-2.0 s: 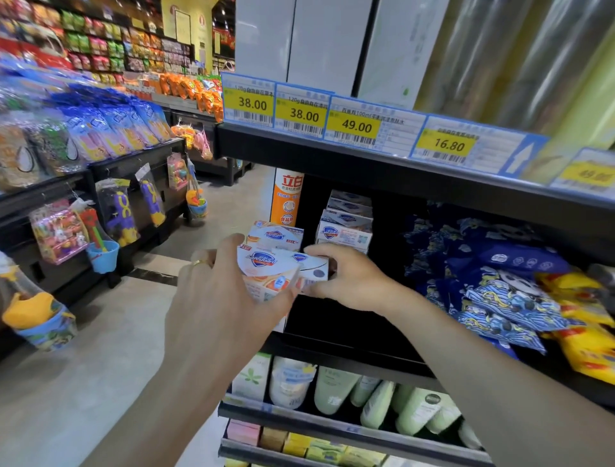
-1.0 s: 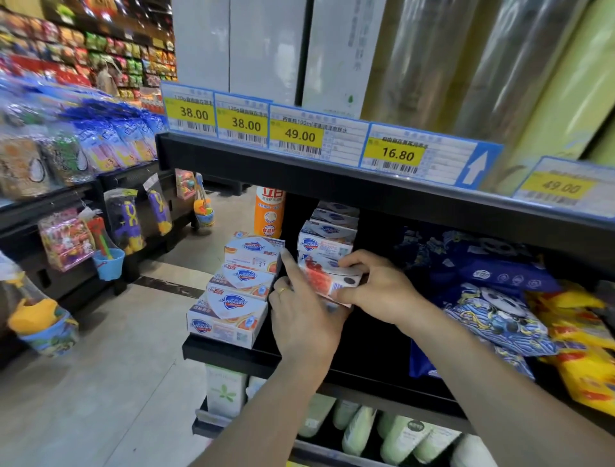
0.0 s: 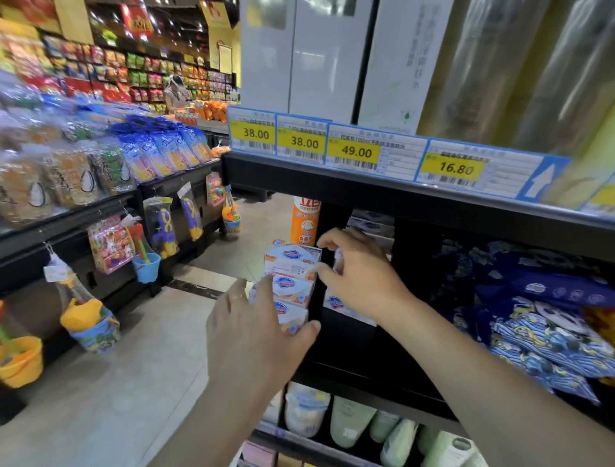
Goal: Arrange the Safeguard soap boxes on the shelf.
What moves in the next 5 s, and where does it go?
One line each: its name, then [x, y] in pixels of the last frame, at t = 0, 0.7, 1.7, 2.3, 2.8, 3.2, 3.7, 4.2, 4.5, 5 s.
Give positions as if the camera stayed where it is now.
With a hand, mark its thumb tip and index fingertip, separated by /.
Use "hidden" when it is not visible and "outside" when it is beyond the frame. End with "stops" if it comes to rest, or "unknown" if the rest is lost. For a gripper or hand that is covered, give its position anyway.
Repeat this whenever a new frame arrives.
white and orange Safeguard soap box: [286, 314] [271, 319] [368, 322] [347, 323] stops
white and orange Safeguard soap box: [292, 259] [286, 257] [360, 262] [344, 261] [367, 265] stops
white and orange Safeguard soap box: [287, 286] [287, 286] [287, 286] [287, 286] [287, 286] [269, 297] [269, 302] [297, 297] [355, 299] [350, 314]
red pomegranate Safeguard soap box: hidden hidden [292, 268] [292, 268] [292, 268] [294, 268] [291, 269] [271, 264] [270, 287] [343, 275]
left hand: [318, 316]/[268, 269] [304, 341]/[260, 286] [398, 339]/[350, 295] [320, 314]/[287, 278] [260, 268]/[251, 272] [284, 264]/[276, 279] [282, 277]/[281, 251] [259, 269]/[254, 248] [249, 298]/[249, 270] [322, 282]/[319, 248]
right hand: [317, 266]/[319, 246] [292, 267]/[289, 243] [372, 274]/[369, 261] [330, 259]/[329, 247] [264, 323]/[271, 287] [271, 323]/[268, 289] [277, 317]/[273, 282] [301, 320]/[296, 287] [361, 331]/[358, 300] [353, 332]/[412, 269]

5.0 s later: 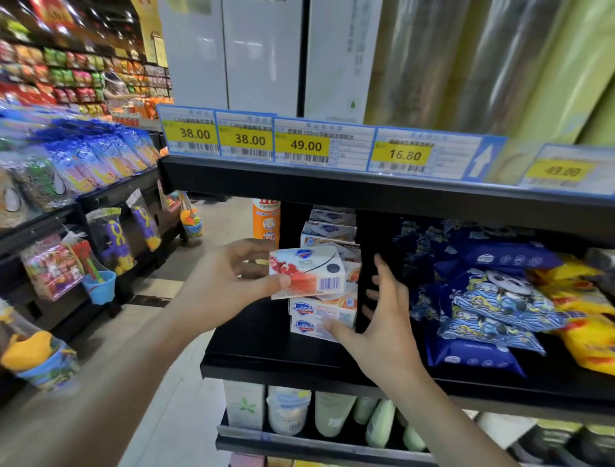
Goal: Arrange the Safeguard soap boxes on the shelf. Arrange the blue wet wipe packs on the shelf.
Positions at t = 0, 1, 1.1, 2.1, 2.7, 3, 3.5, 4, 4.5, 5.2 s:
white and orange Safeguard soap box: [315, 326] [323, 328] [324, 330] stops
red pomegranate Safeguard soap box: [307, 271] [329, 280] stops
blue panda wet wipe pack: [502, 252] [502, 252] [502, 252] [502, 252] [502, 252] [501, 248] [511, 247] [575, 316] [543, 371] [522, 404]
left hand: [287, 281]/[281, 246] [287, 245]/[304, 247] [288, 250]/[320, 255] [304, 326]/[312, 310] [418, 363]/[413, 351] [424, 364]/[418, 357] [412, 361]/[420, 353] [416, 313]/[442, 319] [531, 376]/[486, 351] [503, 440]/[477, 375]
right hand: [325, 325]/[375, 256] [370, 253]/[329, 263] [366, 255]/[327, 265] [384, 352]/[375, 341] [572, 323]/[563, 305] [519, 267]/[522, 233] [515, 251]/[526, 238] [596, 364]/[593, 286] [554, 429]/[587, 336] outside/[536, 384]

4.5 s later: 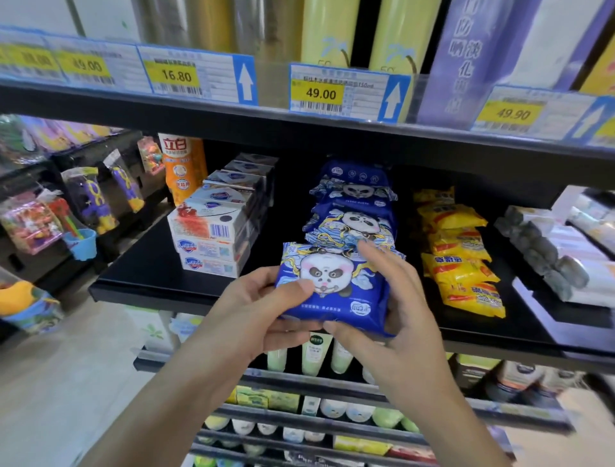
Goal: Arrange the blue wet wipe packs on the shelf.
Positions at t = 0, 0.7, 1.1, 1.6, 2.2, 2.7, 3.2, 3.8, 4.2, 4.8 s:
blue panda wet wipe pack: [332, 284] [298, 307] [290, 302] [287, 307] [279, 306] [271, 293] [288, 306] [293, 313] [285, 328] [280, 319]
left hand: [310, 285]/[308, 272] [283, 336]/[281, 287] [276, 331]/[274, 281] [205, 277]/[227, 273] [268, 314]/[279, 306] [254, 305]/[254, 266] [272, 341]/[270, 290] [226, 266]/[266, 280] [267, 310]/[278, 312] [264, 334]/[254, 285]
right hand: [325, 328]/[356, 250] [357, 272]/[313, 291] [302, 300]/[302, 300] [301, 326]/[306, 282] [295, 344]/[321, 262] [316, 300]/[326, 253] [303, 281]/[286, 302] [310, 323]/[304, 298] [292, 362]/[297, 311] [296, 345]/[336, 269]

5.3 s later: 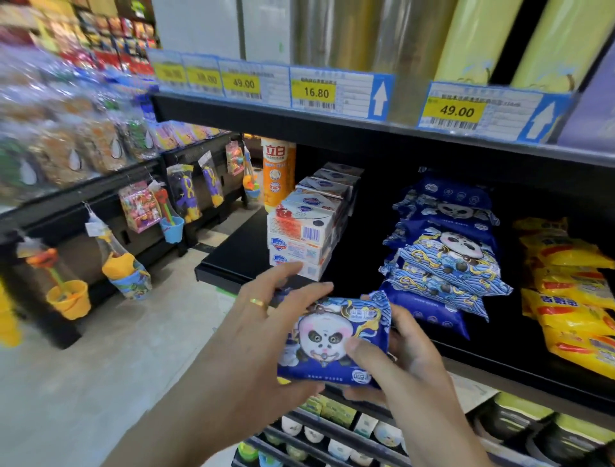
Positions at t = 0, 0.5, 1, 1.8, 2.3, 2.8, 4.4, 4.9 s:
blue panda wet wipe pack: [332, 337] [202, 229] [254, 218] [249, 214] stops
blue panda wet wipe pack: [455, 257] [455, 257] [455, 257] [455, 257] [455, 257] [455, 256] [394, 302] [392, 305]
left hand: [325, 393]/[335, 288] [197, 267]/[208, 211] [243, 235]/[260, 196] [245, 263]/[259, 252] [339, 311]/[345, 307] [338, 308]/[349, 305] [379, 315]/[366, 261] [340, 303]/[352, 276]
right hand: [344, 343]/[362, 303] [284, 299]/[289, 282] [289, 318]/[303, 289] [323, 301]/[319, 290] [453, 289]/[490, 236] [460, 281]/[477, 245] [433, 281]/[407, 289] [429, 309]/[414, 282]

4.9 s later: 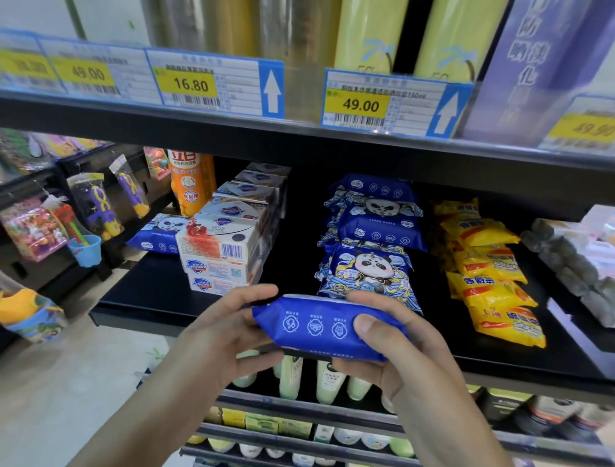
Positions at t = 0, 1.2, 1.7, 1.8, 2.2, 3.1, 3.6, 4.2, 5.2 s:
blue panda wet wipe pack: [327, 327] [308, 333] [322, 337] [326, 344] [324, 355] [258, 352] [150, 343] [140, 227] [160, 211]
left hand: [272, 331]/[284, 295] [292, 339]/[290, 298] [306, 366]/[299, 298] [316, 375]/[308, 306] [290, 348]/[304, 323] [239, 354]/[243, 330] [128, 409]/[91, 262] [123, 260]/[123, 195] [139, 229]/[142, 195]
right hand: [362, 335]/[347, 298] [361, 300]/[353, 277] unknown

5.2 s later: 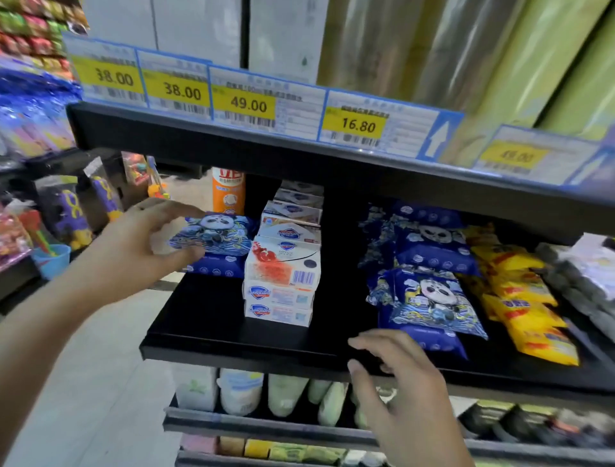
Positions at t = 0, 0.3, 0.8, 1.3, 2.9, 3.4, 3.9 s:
blue panda wet wipe pack: [434, 300] [434, 300] [434, 301] [446, 350] [455, 392] [462, 389] [450, 388]
left hand: [201, 253]/[203, 217] [292, 351]/[294, 321] [338, 362]/[350, 347] [454, 352]/[420, 323] [425, 349]/[413, 359] [453, 404]/[432, 357] [460, 430]/[455, 369]
right hand: [352, 367]/[347, 347] [448, 327]/[471, 302] [441, 325]/[449, 287] [456, 398]/[484, 329] [496, 448]/[481, 355] [521, 445]/[508, 323] [498, 345]/[431, 366]

